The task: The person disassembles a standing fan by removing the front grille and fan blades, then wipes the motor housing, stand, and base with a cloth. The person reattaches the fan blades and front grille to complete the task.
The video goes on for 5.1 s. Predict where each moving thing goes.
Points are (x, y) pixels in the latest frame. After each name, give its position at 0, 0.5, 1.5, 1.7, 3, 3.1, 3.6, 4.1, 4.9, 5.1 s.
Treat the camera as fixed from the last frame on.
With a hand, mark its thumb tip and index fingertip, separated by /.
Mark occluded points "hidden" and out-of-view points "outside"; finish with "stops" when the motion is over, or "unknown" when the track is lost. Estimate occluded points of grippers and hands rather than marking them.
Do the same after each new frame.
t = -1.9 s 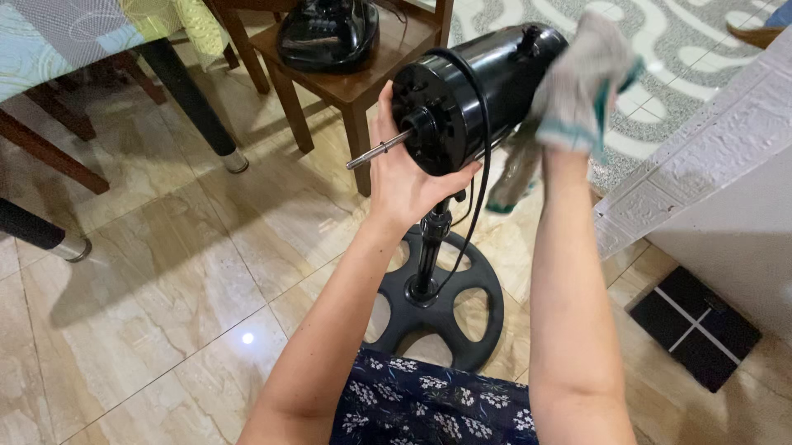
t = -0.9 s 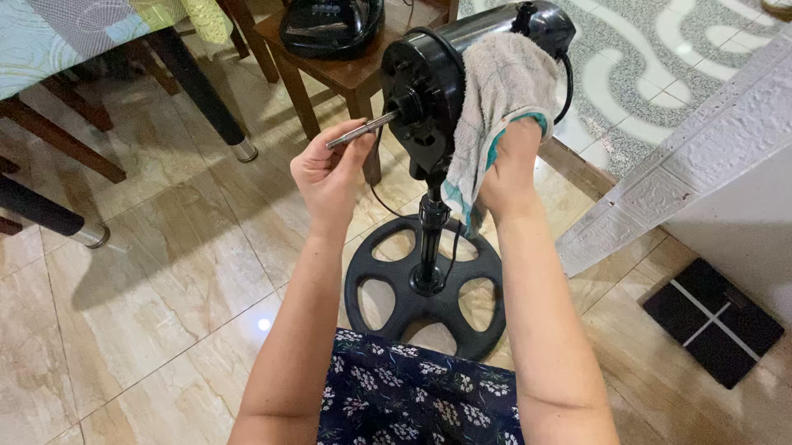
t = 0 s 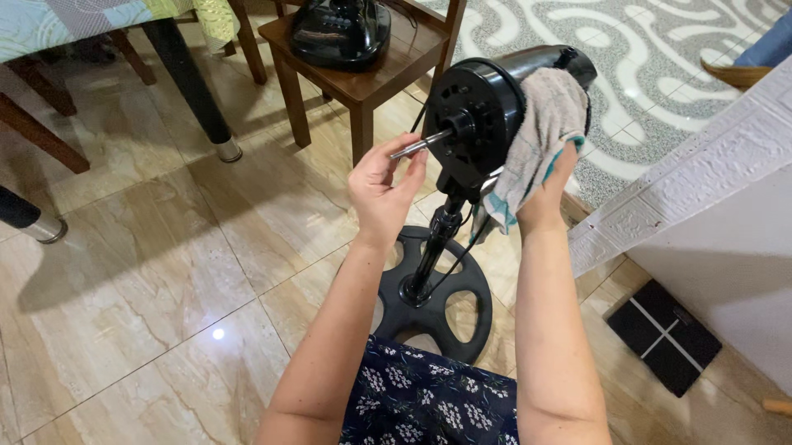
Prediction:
grey cloth with teal trim: (542, 136) (547, 134) (480, 147) (464, 150) (525, 166) (518, 185) (493, 197) (520, 154) (498, 161) (486, 162)
black standing fan with round spoked base: (450, 213) (451, 211) (439, 233) (438, 238) (447, 215) (452, 216) (442, 213) (448, 227) (450, 224) (450, 220)
left hand: (425, 159)/(415, 138) (430, 155)/(424, 143) (417, 157)/(413, 142) (417, 157)/(415, 144) (439, 211)/(443, 204) (441, 220)/(442, 203) (433, 224)/(443, 198) (445, 218)/(450, 201) (439, 226)/(448, 199) (435, 229)/(448, 201)
right hand: (518, 137)/(544, 98) (530, 128)/(543, 96) (457, 182)/(464, 169) (466, 177)/(468, 173) (488, 159)/(487, 154) (481, 185)/(480, 180) (450, 211)/(455, 209) (472, 182)/(494, 153) (454, 95)/(455, 89) (446, 146)/(427, 131)

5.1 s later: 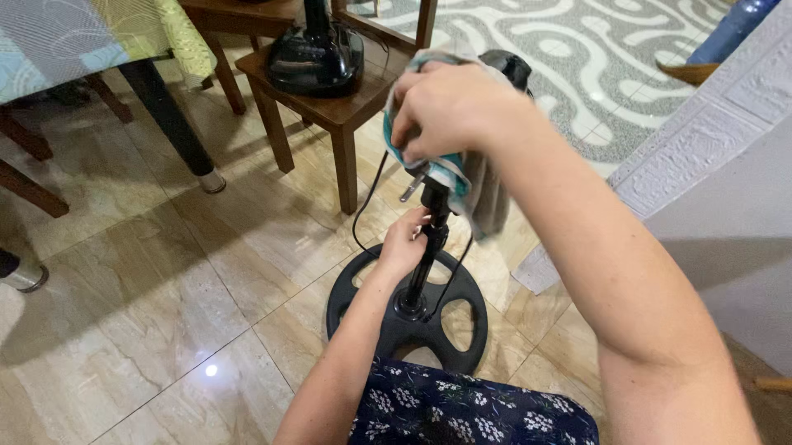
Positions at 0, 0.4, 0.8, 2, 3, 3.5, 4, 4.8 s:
grey cloth with teal trim: (460, 167) (462, 158) (474, 153) (495, 246) (563, 258) (425, 253) (413, 298) (429, 298)
black standing fan with round spoked base: (434, 227) (433, 233) (430, 235) (429, 234) (436, 223) (429, 222) (425, 233) (399, 244)
left hand: (421, 237)/(431, 209) (421, 237)/(432, 207) (414, 235)/(426, 215) (403, 246)/(410, 211) (447, 229)/(439, 224) (429, 244)/(434, 206) (451, 236)/(433, 221) (427, 253)/(424, 251)
right hand: (421, 155)/(402, 142) (415, 97)/(404, 89) (501, 125)/(494, 100) (542, 242)/(523, 221) (556, 241)/(551, 217) (440, 233)/(433, 215) (402, 287)/(409, 270) (414, 296)/(412, 283)

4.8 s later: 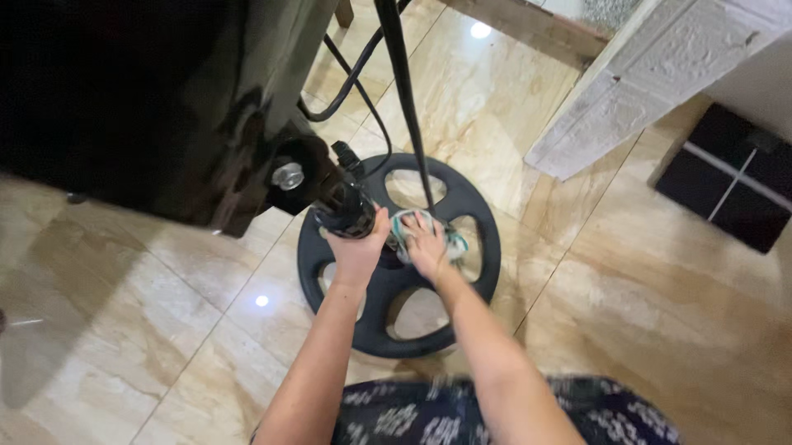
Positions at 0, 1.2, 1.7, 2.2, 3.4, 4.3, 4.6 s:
grey cloth with teal trim: (427, 237) (395, 283) (411, 292) (400, 317) (478, 286) (448, 208) (464, 201)
black standing fan with round spoked base: (345, 208) (345, 209) (351, 220) (347, 218) (344, 215) (342, 225) (343, 219)
left hand: (387, 212)/(380, 211) (389, 218)/(379, 215) (387, 231)/(378, 224) (392, 229)/(384, 225) (394, 225)/(383, 227) stops
right hand: (408, 241)/(402, 224) (335, 295)/(332, 277) (422, 318)/(405, 296) (367, 348)/(354, 336) (433, 294)/(432, 268) (443, 212)/(445, 191) (478, 228)/(487, 205)

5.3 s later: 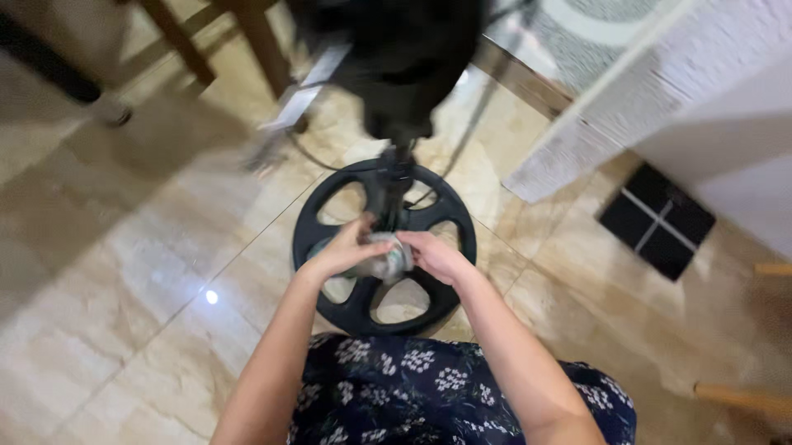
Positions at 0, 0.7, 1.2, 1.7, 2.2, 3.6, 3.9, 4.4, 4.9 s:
grey cloth with teal trim: (387, 255) (362, 214) (325, 218) (325, 284) (309, 260) (459, 249) (477, 229) (464, 264) (430, 262)
black standing fan with round spoked base: (396, 173) (457, 164) (476, 166) (471, 160) (436, 150) (348, 154) (356, 175) (352, 162) (289, 128)
left hand: (392, 245)/(380, 219) (381, 243)/(378, 221) (315, 250)/(311, 230) (356, 310)/(340, 292) (323, 276)/(319, 269) (384, 163)/(358, 156) (401, 184)/(390, 180) (395, 184)/(388, 172) (336, 144)/(324, 140)
right hand: (400, 234)/(389, 243) (391, 183)/(404, 173) (400, 184)/(416, 171) (396, 177)/(412, 170) (375, 163)/(390, 165) (450, 267)/(457, 249) (473, 231)/(488, 223) (449, 265)/(465, 263) (421, 251)/(420, 257)

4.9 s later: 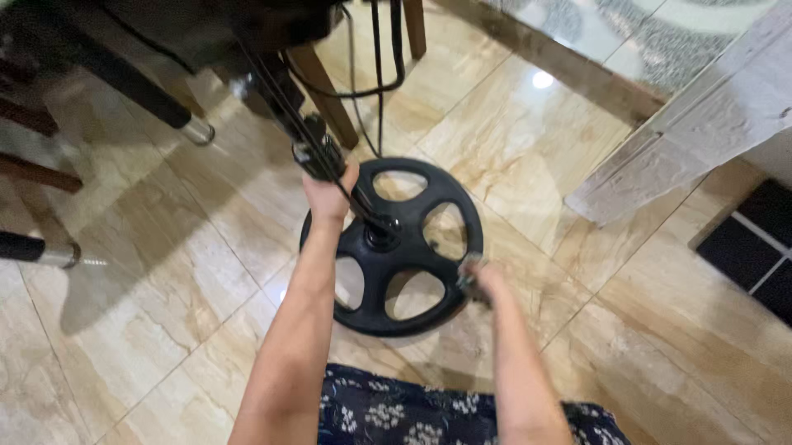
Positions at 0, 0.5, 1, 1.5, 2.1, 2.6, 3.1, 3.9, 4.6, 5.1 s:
grey cloth with teal trim: (471, 277) (514, 240) (401, 211) (365, 178) (459, 225) (480, 242) (424, 228) (467, 329) (590, 183) (551, 61)
black standing fan with round spoked base: (318, 151) (313, 154) (351, 183) (369, 190) (346, 195) (372, 216) (360, 207) (342, 196) (363, 198) (371, 215)
left hand: (355, 165)/(344, 162) (352, 175)/(348, 170) (388, 211)/(386, 196) (398, 212)/(397, 189) (392, 205)/(388, 203) (379, 244)/(377, 245) (400, 208)/(389, 205) (399, 209)/(392, 212) (399, 222)/(393, 215) (410, 216)/(401, 191)
right hand: (462, 265)/(463, 271) (535, 213)/(525, 214) (411, 227)/(412, 190) (364, 179)/(370, 140) (472, 212)/(455, 206) (484, 241)/(487, 217) (410, 230)/(407, 226) (482, 313)/(483, 317) (708, 165)/(627, 133) (518, 127)/(528, 68)

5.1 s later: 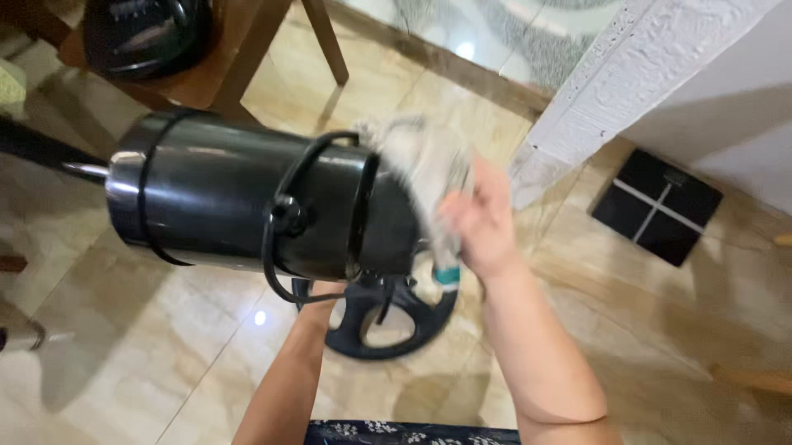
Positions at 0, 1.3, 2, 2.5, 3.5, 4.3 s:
grey cloth with teal trim: (427, 173) (420, 17) outside outside outside outside
black standing fan with round spoked base: (324, 247) (369, 209) stops
wooden slat-back chair: (223, 62) (223, 62) (223, 62) (223, 62) outside outside
small black table fan without grille: (148, 31) (148, 31) (148, 31) (148, 31) outside outside
left hand: (359, 242)/(346, 221) (31, 417)/(58, 371) unknown
right hand: (415, 223)/(413, 179) outside outside outside outside outside

